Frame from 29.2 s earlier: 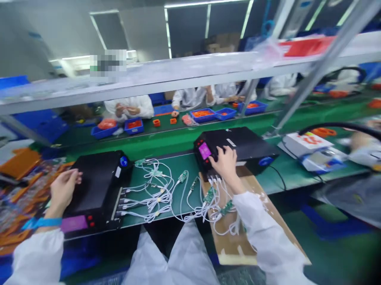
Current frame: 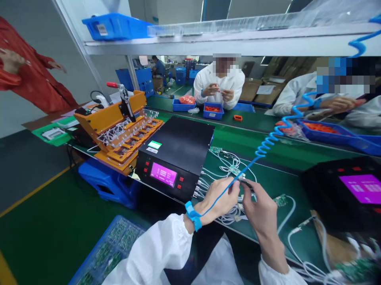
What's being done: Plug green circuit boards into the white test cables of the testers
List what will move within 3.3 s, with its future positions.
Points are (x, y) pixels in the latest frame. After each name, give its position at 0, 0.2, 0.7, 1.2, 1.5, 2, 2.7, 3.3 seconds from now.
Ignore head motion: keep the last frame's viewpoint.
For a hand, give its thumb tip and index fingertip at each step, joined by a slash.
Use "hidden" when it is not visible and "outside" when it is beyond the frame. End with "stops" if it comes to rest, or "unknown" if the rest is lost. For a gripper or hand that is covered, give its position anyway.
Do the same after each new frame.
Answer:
green circuit board: (245, 184) (254, 184) (255, 177) (253, 167) (273, 158) (240, 167) (241, 169) (254, 159)
white test cable: (233, 207) (243, 208) (248, 208) (246, 207) (247, 208) (232, 200) (237, 201) (237, 202)
left hand: (238, 182)/(237, 193) (238, 190)/(234, 201) (252, 187)/(252, 192) (254, 178)/(252, 190) (256, 173)/(252, 184) (230, 161)/(230, 172) (245, 165)/(238, 175) (246, 171)/(238, 179)
right hand: (243, 185)/(239, 179) (255, 177)/(252, 177) (253, 167)/(251, 169) (258, 149)/(266, 165) (268, 136)/(283, 153) (240, 176)/(241, 171) (242, 170)/(244, 168) (251, 158)/(254, 162)

